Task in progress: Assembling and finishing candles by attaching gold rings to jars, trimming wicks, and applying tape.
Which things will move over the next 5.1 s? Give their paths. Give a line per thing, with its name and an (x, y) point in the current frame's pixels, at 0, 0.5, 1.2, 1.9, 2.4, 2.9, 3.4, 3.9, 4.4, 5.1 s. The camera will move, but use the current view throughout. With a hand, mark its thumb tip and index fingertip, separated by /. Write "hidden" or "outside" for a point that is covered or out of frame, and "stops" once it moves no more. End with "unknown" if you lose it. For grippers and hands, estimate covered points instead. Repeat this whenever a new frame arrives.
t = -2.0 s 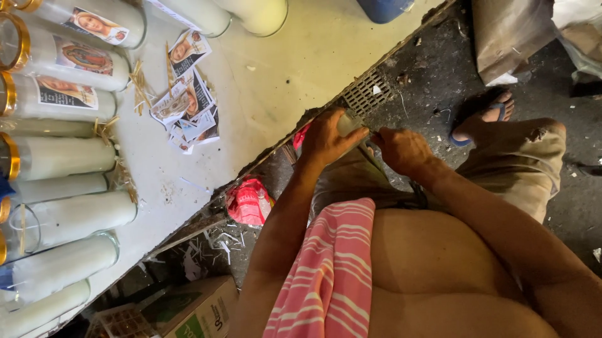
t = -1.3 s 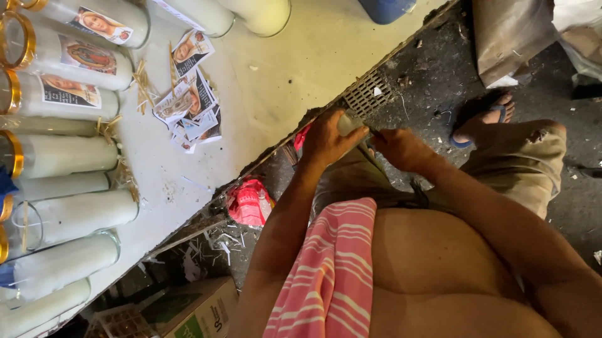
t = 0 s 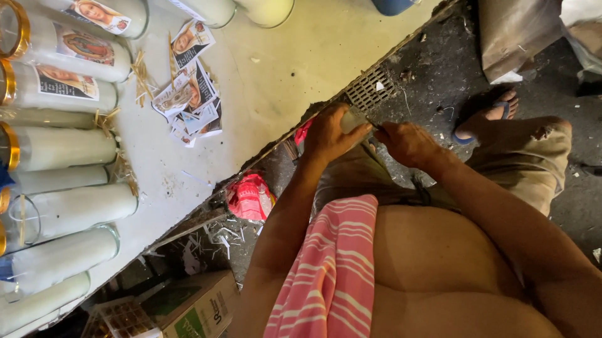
right hand: (378, 136)/(386, 140) (379, 134)/(387, 138) (380, 130)/(391, 137) (377, 133)/(389, 139) (373, 138)/(385, 155) (378, 133)/(387, 139) stops

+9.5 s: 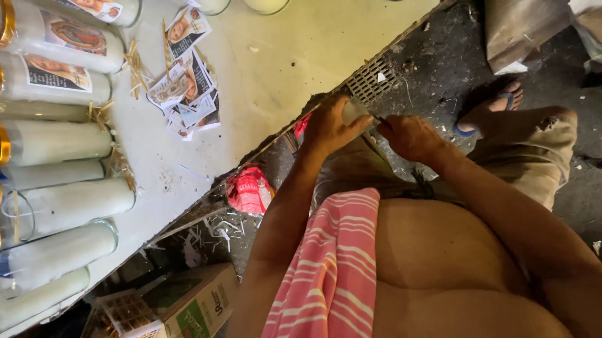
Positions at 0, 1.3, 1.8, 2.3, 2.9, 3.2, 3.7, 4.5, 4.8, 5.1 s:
glass jar with white candle: (353, 113) (351, 113) (352, 112) (353, 112) (352, 111) (352, 110) (351, 111) (355, 116) (388, 113) (334, 127)
small black wick cutters: (379, 119) (379, 119) (380, 115) (379, 116) (380, 118) (379, 116) (381, 120) (414, 111) (478, 80) (468, 42)
left hand: (372, 120)/(350, 106) (372, 121)/(349, 107) (372, 119)/(348, 103) (374, 121)/(349, 104) (373, 121)/(350, 107) (373, 120)/(349, 106) (371, 117)/(348, 107) (362, 140)/(347, 107) (396, 132)/(377, 88) (369, 164)/(303, 81)
right hand: (380, 127)/(390, 132) (385, 131)/(387, 133) (384, 124)/(396, 128) (381, 126)/(391, 130) (380, 128)/(388, 132) (381, 123)/(391, 129) (381, 127)/(389, 132) (405, 121)/(407, 131) (450, 92)/(448, 107) (469, 67)/(452, 67)

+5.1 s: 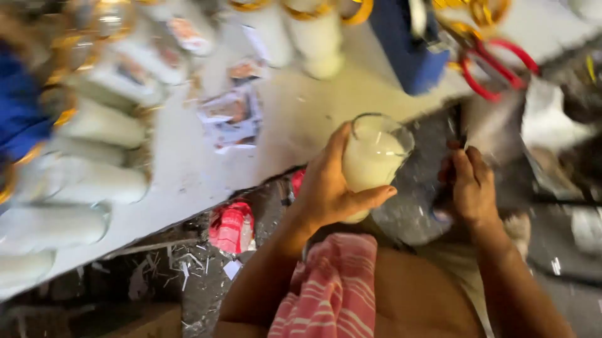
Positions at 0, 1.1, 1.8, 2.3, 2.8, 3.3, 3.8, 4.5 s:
glass jar with white candle: (371, 161) (302, 94) (307, 98) (308, 99) (311, 98) (301, 95) (304, 99) (311, 97)
small black wick cutters: (459, 136) (353, 89) (361, 106) stops
gold ring: hidden hidden outside outside outside (299, 71) (304, 76) (310, 71)
left hand: (392, 193)/(355, 125) (329, 129)/(267, 92) (313, 124)/(279, 96) (320, 134)/(281, 91) (323, 132)/(287, 92) (318, 111)/(273, 55) (322, 107)/(286, 57) (325, 105)/(304, 73)
right hand: (459, 152)/(446, 151) (356, 100)/(364, 89) (480, 16)/(488, 9) (476, 14)/(478, 12) outside (327, 88)/(307, 74) (327, 94)/(305, 90) (324, 52)/(309, 43)

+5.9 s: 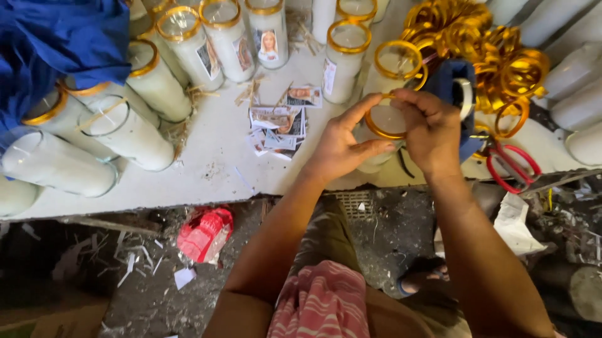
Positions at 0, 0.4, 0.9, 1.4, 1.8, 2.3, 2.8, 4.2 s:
left hand: (394, 148)/(381, 95) (387, 151)/(366, 80) (392, 145)/(380, 93) (390, 145)/(378, 93) (391, 143)/(383, 92) (391, 148)/(382, 83) (392, 141)/(378, 89) (380, 144)/(358, 94)
right hand: (404, 104)/(394, 96) (419, 122)/(420, 108) (396, 136)/(411, 105) (396, 132)/(412, 102) (397, 134)/(408, 108) (397, 136)/(410, 110) (397, 135)/(413, 104) (427, 139)/(438, 119)

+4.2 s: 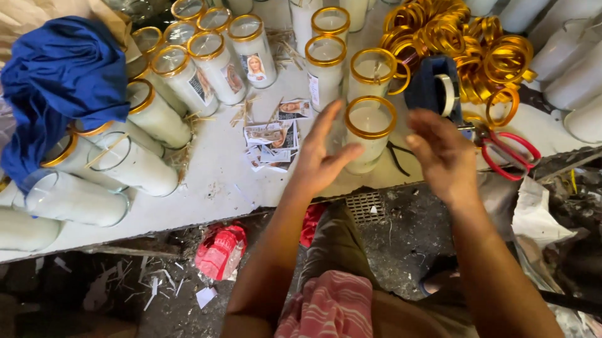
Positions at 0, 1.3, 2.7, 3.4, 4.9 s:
strip of clear tape: hidden hidden (459, 116) (458, 124) (454, 146)
left hand: (360, 149)/(335, 103) (349, 148)/(342, 135) (460, 190)/(459, 165) (446, 204)/(449, 186) (350, 104)/(343, 94)
right hand: (409, 138)/(416, 117) (473, 120)/(479, 107) (462, 138)/(462, 124) (459, 141)/(458, 127) (455, 172)/(461, 151)

